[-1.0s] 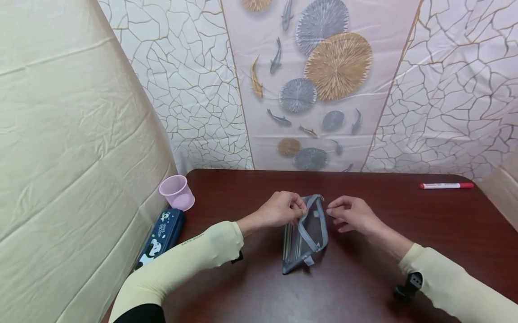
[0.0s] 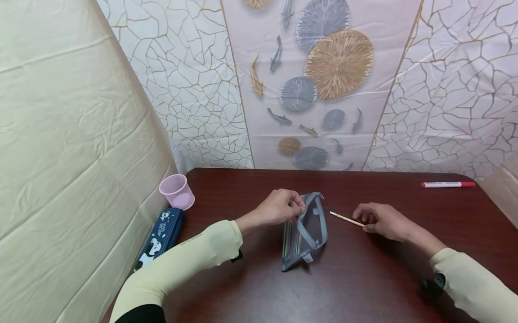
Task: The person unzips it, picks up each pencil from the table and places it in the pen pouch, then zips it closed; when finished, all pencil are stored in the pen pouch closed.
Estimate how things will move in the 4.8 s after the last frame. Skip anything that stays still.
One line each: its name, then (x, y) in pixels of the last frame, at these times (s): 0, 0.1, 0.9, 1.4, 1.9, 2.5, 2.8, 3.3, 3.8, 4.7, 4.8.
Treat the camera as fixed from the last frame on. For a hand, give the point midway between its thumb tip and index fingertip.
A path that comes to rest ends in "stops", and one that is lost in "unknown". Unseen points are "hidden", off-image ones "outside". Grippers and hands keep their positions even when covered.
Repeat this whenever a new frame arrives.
yellow pencil: (358, 223) (358, 224) (352, 225) (334, 232) (320, 228) (314, 228) (312, 230) hidden hidden hidden hidden
right hand: (361, 222) (361, 223) (350, 219) (331, 222) (318, 216) (312, 213) (310, 212) (308, 214) (320, 210) (320, 197) (319, 198)

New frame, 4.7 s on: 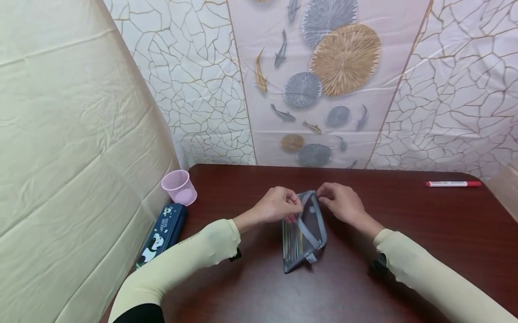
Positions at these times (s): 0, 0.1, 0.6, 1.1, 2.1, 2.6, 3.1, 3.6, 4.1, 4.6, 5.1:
gray mesh pen pouch: (303, 231) (303, 232) (304, 232) (305, 231) (305, 232) (306, 230) (304, 224) (307, 213) (302, 215) (305, 217) (308, 215)
left hand: (306, 209) (306, 209) (312, 212) (308, 186) (312, 194) (312, 189) (309, 181) (288, 177) (280, 181) stops
right hand: (323, 195) (322, 196) (323, 194) (323, 191) (324, 193) (322, 194) (324, 203) (348, 208) (358, 205) (341, 216) (350, 208)

